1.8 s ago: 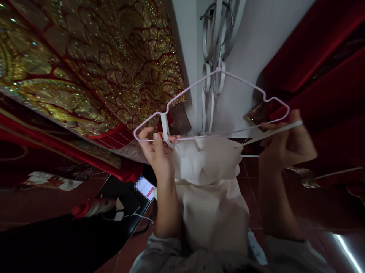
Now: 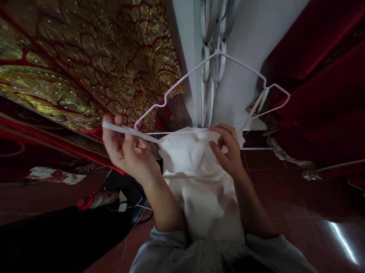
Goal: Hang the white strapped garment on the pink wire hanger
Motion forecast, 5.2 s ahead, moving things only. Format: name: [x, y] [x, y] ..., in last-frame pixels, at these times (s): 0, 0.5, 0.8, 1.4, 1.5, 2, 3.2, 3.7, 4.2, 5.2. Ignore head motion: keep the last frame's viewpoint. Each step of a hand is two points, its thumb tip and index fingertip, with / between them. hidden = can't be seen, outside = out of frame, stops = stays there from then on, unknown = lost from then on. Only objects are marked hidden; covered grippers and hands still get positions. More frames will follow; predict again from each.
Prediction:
pink wire hanger: [216, 95] [211, 95] [210, 95] [208, 96] [210, 95] [216, 96] [207, 96] [207, 96] [210, 96] [210, 97]
left hand: [131, 130]/[110, 121] [162, 129]/[166, 135] [161, 127]/[164, 134] [156, 129]/[160, 135] [157, 128]/[161, 134] [149, 136]/[148, 131] [154, 130]/[160, 134] [154, 130]/[159, 134] [157, 128]/[162, 133] [143, 126]/[152, 123]

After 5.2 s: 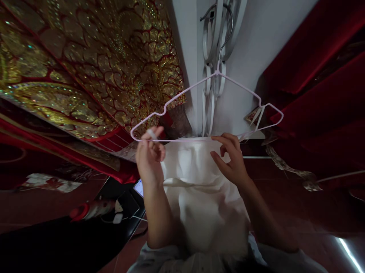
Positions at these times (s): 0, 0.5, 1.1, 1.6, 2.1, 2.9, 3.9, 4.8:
left hand: [147, 135]/[156, 133] [165, 139]/[171, 147] [164, 139]/[170, 147] [163, 140]/[170, 147] [163, 139]/[169, 147] [169, 141]/[170, 141] [144, 121]/[140, 116] [153, 135]/[159, 143]
right hand: [212, 152]/[209, 140] [249, 128]/[258, 122] [258, 118]/[262, 120] [281, 109]/[282, 108] [283, 119]/[285, 118] [241, 138]/[233, 137] [241, 135]/[232, 136] [290, 120]/[292, 118]

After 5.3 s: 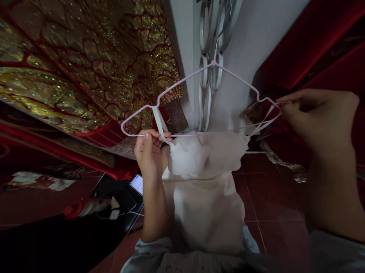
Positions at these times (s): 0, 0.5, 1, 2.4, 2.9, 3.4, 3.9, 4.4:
pink wire hanger: [206, 102] [208, 102] [211, 103] [209, 103] [209, 102] [211, 101] [213, 101] [215, 101]
left hand: [148, 130]/[155, 139] [149, 131]/[157, 139] [162, 137]/[169, 138] [161, 136]/[167, 140] [159, 135]/[165, 140] [160, 134]/[166, 139] [163, 135]/[169, 140] [121, 138]/[115, 133]
right hand: [286, 108]/[273, 102] [248, 118]/[239, 105] [206, 149]/[205, 136] [241, 135]/[238, 140] [271, 113]/[262, 110] [266, 138]/[260, 137] [233, 134]/[236, 130] [232, 134]/[232, 135]

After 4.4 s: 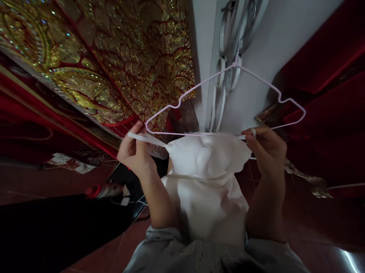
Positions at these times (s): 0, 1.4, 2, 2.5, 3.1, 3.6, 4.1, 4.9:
pink wire hanger: [229, 102] [221, 101] [223, 101] [222, 101] [223, 101] [223, 100] [233, 101] [221, 102]
left hand: [140, 131]/[136, 126] [161, 123]/[166, 131] [157, 124]/[165, 131] [158, 122]/[164, 132] [160, 122]/[165, 133] [161, 123]/[167, 133] [176, 132]/[185, 137] [168, 131]/[174, 134]
right hand: [244, 135]/[244, 137] [278, 152]/[293, 162] [306, 116]/[309, 111] [306, 116]/[313, 121] [284, 110]/[274, 104] [295, 92]/[279, 99] [215, 145]/[213, 135] [213, 145]/[210, 134]

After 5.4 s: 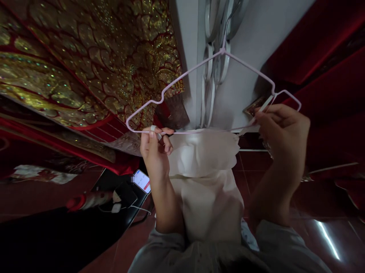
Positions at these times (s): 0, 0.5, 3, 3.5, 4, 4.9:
left hand: [154, 129]/[158, 135] [157, 127]/[160, 133] [145, 122]/[154, 126] [142, 122]/[150, 129] [145, 125]/[154, 131] [155, 129]/[164, 130]
right hand: [254, 114]/[257, 116] [283, 106]/[295, 73] [254, 128]/[248, 124] [272, 98]/[277, 97] [215, 146]/[212, 130] [210, 146]/[208, 132]

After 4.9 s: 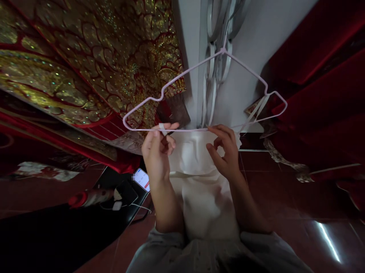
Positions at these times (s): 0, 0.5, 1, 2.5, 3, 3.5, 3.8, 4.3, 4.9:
left hand: [157, 128]/[166, 130] [159, 128]/[168, 136] [160, 128]/[169, 134] [153, 128]/[155, 129] [151, 125]/[153, 128] [153, 126]/[155, 129] [173, 133]/[177, 134] [131, 127]/[125, 118] [151, 126]/[161, 130]
right hand: [211, 146]/[209, 132] [252, 118]/[253, 118] [284, 128]/[287, 117] unknown

